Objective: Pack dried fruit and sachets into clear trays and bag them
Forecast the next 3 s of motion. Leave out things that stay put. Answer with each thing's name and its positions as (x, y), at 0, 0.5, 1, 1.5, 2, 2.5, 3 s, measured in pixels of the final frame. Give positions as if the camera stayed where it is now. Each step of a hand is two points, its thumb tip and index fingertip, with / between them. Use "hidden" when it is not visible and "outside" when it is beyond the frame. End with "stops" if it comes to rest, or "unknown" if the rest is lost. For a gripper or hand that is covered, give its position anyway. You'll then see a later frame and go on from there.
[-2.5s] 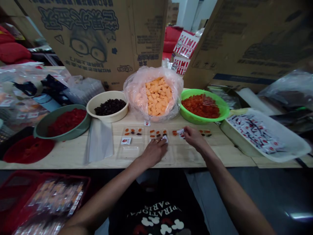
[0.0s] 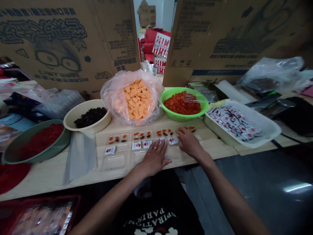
left hand: (172, 161)/(170, 145) (180, 160)/(176, 142) (180, 162)/(176, 145) (179, 137)/(182, 136) (184, 133)/(188, 133) (186, 137)/(187, 137) (186, 146)/(188, 145)
right hand: (178, 138)/(174, 133) (225, 120)/(229, 113) (225, 114)/(227, 116) (201, 132)/(196, 130) (200, 140)/(194, 138) (195, 145)/(192, 136) (196, 147)/(193, 137)

